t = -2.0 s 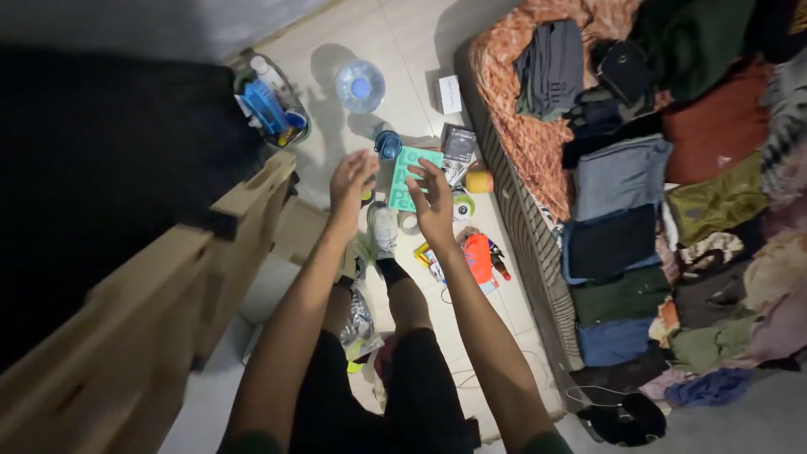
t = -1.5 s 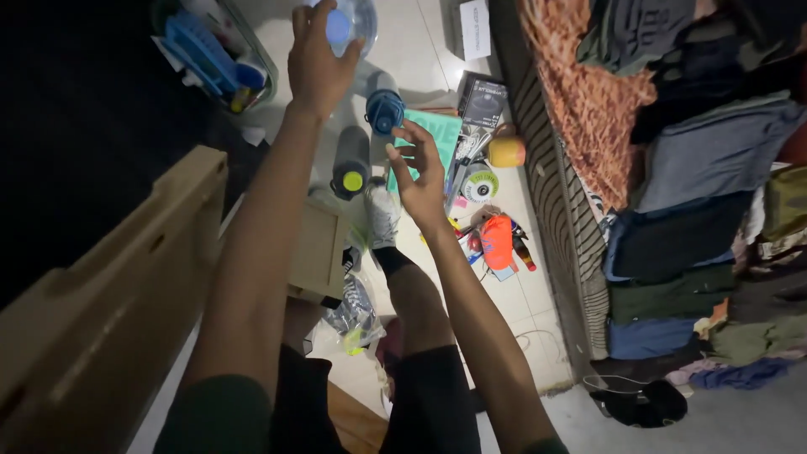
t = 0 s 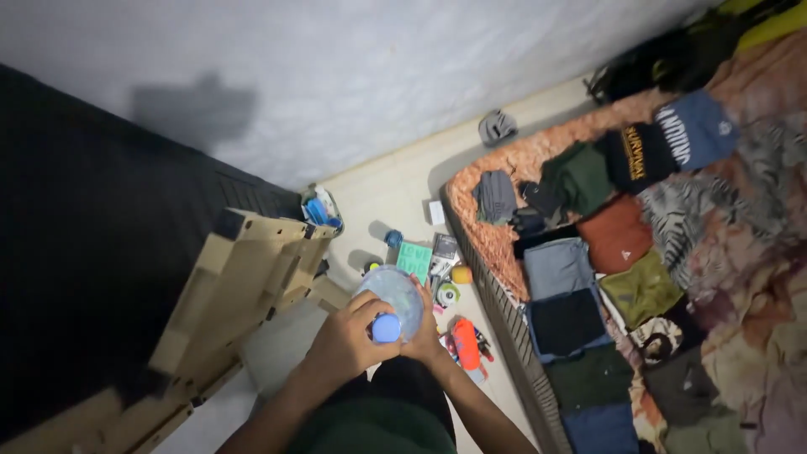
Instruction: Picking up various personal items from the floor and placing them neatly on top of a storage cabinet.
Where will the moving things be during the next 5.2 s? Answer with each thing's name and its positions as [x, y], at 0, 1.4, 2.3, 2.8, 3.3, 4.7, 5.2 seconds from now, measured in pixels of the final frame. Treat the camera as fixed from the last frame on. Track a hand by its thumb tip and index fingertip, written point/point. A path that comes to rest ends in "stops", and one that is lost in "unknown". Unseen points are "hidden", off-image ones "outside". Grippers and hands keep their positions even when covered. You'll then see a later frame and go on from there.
large clear Le Minerale water bottle: [388, 303] [67, 273] hidden hidden hidden hidden hidden
left hand: [397, 347]/[390, 317] outside unknown
right hand: [379, 343]/[417, 285] [164, 301]/[125, 208] unknown

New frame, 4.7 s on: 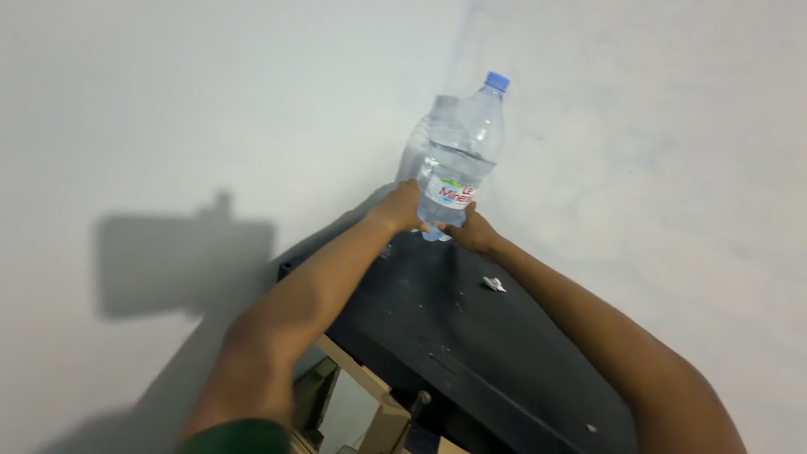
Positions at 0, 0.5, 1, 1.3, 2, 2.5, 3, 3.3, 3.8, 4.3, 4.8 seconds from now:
large clear Le Minerale water bottle: [459, 161] [451, 151] [451, 158] [442, 161] [478, 197] stops
left hand: [427, 232]/[414, 186] [420, 222]/[408, 191] [432, 246]/[419, 220] [438, 217]/[422, 196] outside/[464, 416] outside outside outside outside outside outside
right hand: [439, 226]/[462, 203] [429, 208]/[466, 187] [427, 267]/[451, 223] [458, 237]/[490, 204] outside/[658, 440] outside outside outside outside outside outside

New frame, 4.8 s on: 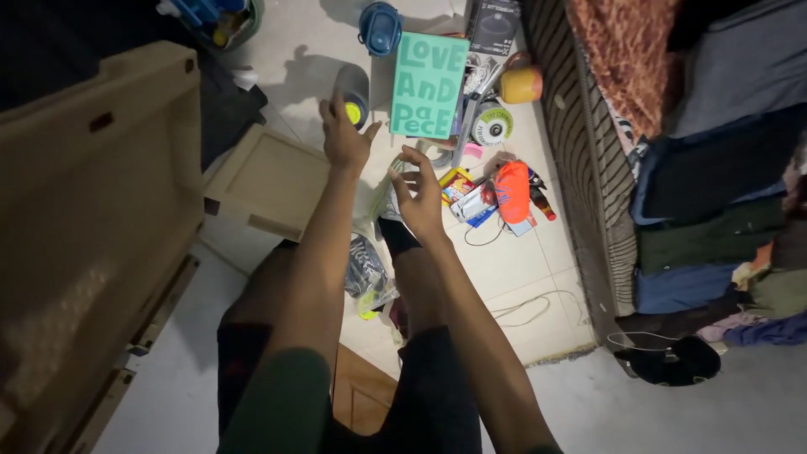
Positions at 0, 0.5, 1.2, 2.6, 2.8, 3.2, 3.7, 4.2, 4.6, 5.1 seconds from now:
gray sports bottle with yellow cap: [352, 98] [354, 196] [388, 208] hidden hidden hidden hidden hidden hidden hidden
beige plastic cabinet door: [267, 183] [267, 183] [254, 187] hidden hidden outside outside outside hidden hidden
left hand: [374, 127]/[335, 90] [363, 210]/[331, 160] [306, 243]/[295, 227] unknown
right hand: [391, 174]/[404, 148] [361, 205]/[372, 153] [370, 236]/[399, 172] unknown

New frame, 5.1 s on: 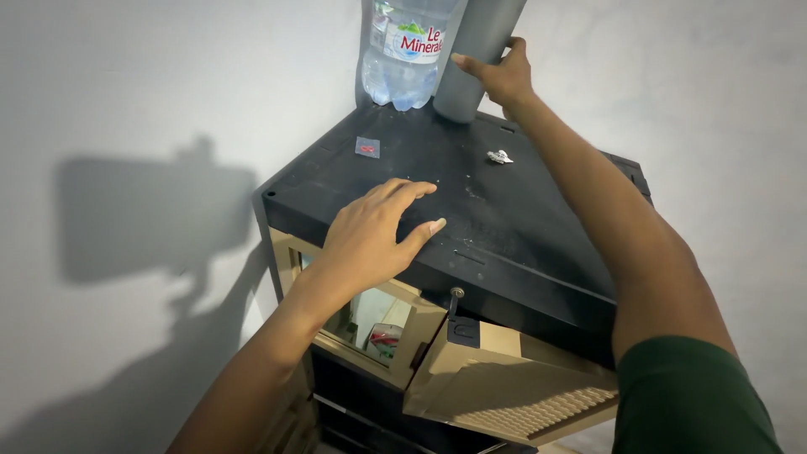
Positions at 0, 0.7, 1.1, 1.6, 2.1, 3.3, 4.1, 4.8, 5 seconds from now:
gray sports bottle with yellow cap: [479, 53] [484, 54] [475, 38] [457, 30] [456, 31] [462, 37] [520, 86] stops
left hand: [440, 225]/[429, 188] [440, 225]/[430, 192] [450, 150]/[441, 114] [444, 98]/[433, 52] [424, 117]/[419, 55] [425, 130]/[422, 88] outside/[627, 402] outside outside
right hand: [458, 64]/[500, 47] [461, 62]/[508, 38] [446, 66]/[494, 42] [436, 69]/[479, 34] [428, 79]/[486, 42] [447, 76]/[514, 43] [652, 443]/[754, 363] outside outside

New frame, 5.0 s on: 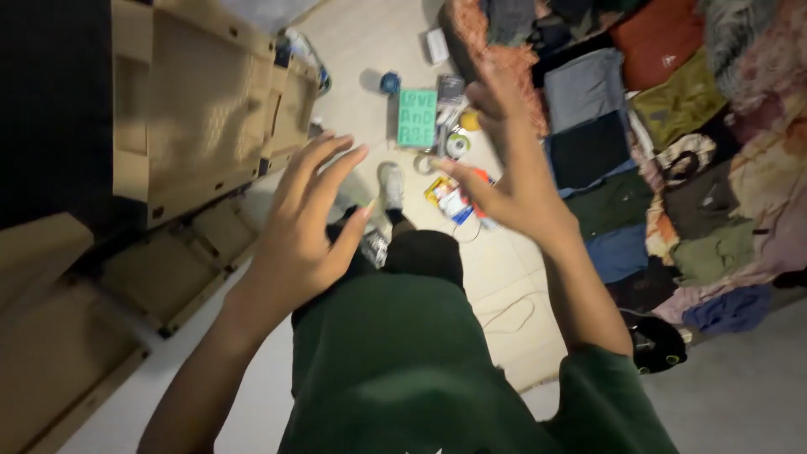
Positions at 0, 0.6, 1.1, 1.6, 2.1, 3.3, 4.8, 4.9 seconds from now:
blue flip-top water bottle: [390, 83] [390, 83] [390, 83] [404, 95] [367, 104] hidden hidden hidden
left hand: [365, 206]/[362, 145] [386, 134]/[383, 109] [392, 139]/[390, 123] [378, 144]/[377, 134] [383, 130]/[346, 90] unknown
right hand: [449, 167]/[489, 79] [414, 117]/[446, 73] [400, 109]/[418, 83] [401, 108]/[407, 82] [366, 125]/[373, 64] unknown

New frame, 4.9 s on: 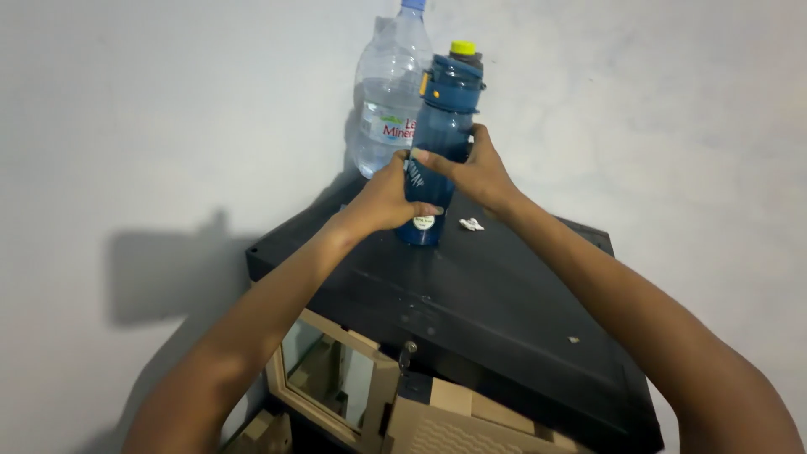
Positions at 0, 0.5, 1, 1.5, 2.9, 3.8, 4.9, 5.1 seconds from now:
gray sports bottle with yellow cap: [464, 54] [464, 54] [464, 54] [447, 115] [466, 110] [454, 107] stops
blue flip-top water bottle: [439, 149] [429, 125] [426, 122] [425, 120] [441, 136] [474, 134] [502, 125] [502, 125]
left hand: [436, 212]/[412, 155] [426, 178]/[403, 128] [424, 173]/[402, 126] [437, 173]/[400, 120] [442, 178]/[415, 125] [455, 196]/[441, 150] [465, 195]/[451, 169] [455, 209]/[455, 163]
right hand: [423, 153]/[456, 131] [416, 169]/[441, 146] [422, 165]/[450, 148] [456, 140]/[474, 109] [458, 172]/[468, 121] [457, 150]/[491, 121] [498, 203]/[518, 163] [605, 258]/[618, 181]

